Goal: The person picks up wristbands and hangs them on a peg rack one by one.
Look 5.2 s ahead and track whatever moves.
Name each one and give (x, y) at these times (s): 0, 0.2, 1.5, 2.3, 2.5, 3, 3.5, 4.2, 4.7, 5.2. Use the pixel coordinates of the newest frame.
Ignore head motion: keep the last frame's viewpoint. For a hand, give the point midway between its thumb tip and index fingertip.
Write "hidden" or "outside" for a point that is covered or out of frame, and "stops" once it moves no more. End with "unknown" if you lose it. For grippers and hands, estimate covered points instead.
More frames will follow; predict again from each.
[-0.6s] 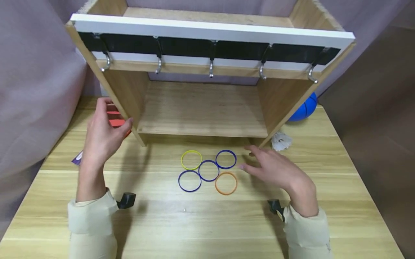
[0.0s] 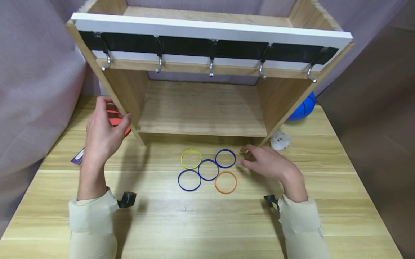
blue wristband: (225, 159) (225, 159) (231, 160) (250, 141) (285, 118) (307, 95) (304, 92) stops
right hand: (246, 157) (244, 158) (246, 152) (268, 135) (310, 107) (338, 82) (341, 85) (245, 165) (238, 174) (242, 174)

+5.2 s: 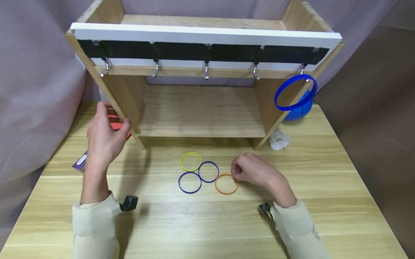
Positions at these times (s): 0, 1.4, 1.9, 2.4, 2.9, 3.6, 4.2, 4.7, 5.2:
orange wristband: (226, 184) (254, 89) stops
blue wristband: (208, 172) (208, 172) (208, 172) (208, 172) (208, 172) (208, 171) (217, 165) (207, 116) (207, 89)
right hand: (241, 175) (280, 71) (278, 75) (235, 144) (223, 159) (224, 165) (229, 155) (229, 102) (224, 73)

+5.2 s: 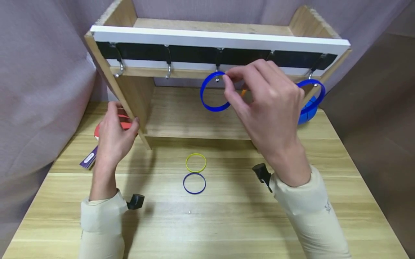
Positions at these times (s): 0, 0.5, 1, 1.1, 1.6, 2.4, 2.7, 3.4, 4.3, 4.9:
yellow wristband: (196, 163) (196, 163) (196, 163) (196, 163) (196, 163) (197, 162) (197, 162) (196, 162) (194, 162) (174, 127)
right hand: (236, 76) (236, 76) (218, 143) (213, 152) (212, 157) (213, 160) (213, 160) (214, 160) (209, 152) (193, 114)

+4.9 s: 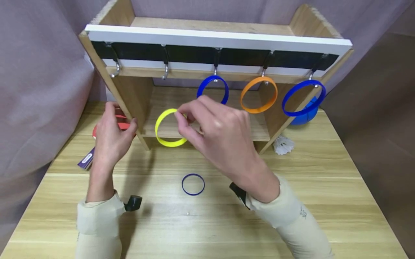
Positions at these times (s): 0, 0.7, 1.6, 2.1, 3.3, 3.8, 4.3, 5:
yellow wristband: (172, 128) (168, 92) (167, 89) (167, 89) (167, 89) (167, 89) (167, 89) hidden
blue wristband: (193, 184) (193, 184) (193, 184) (193, 184) (194, 184) (192, 185) (170, 174) (112, 89)
right hand: (190, 116) (184, 78) (193, 134) (208, 165) (205, 174) (205, 174) (184, 160) (130, 72)

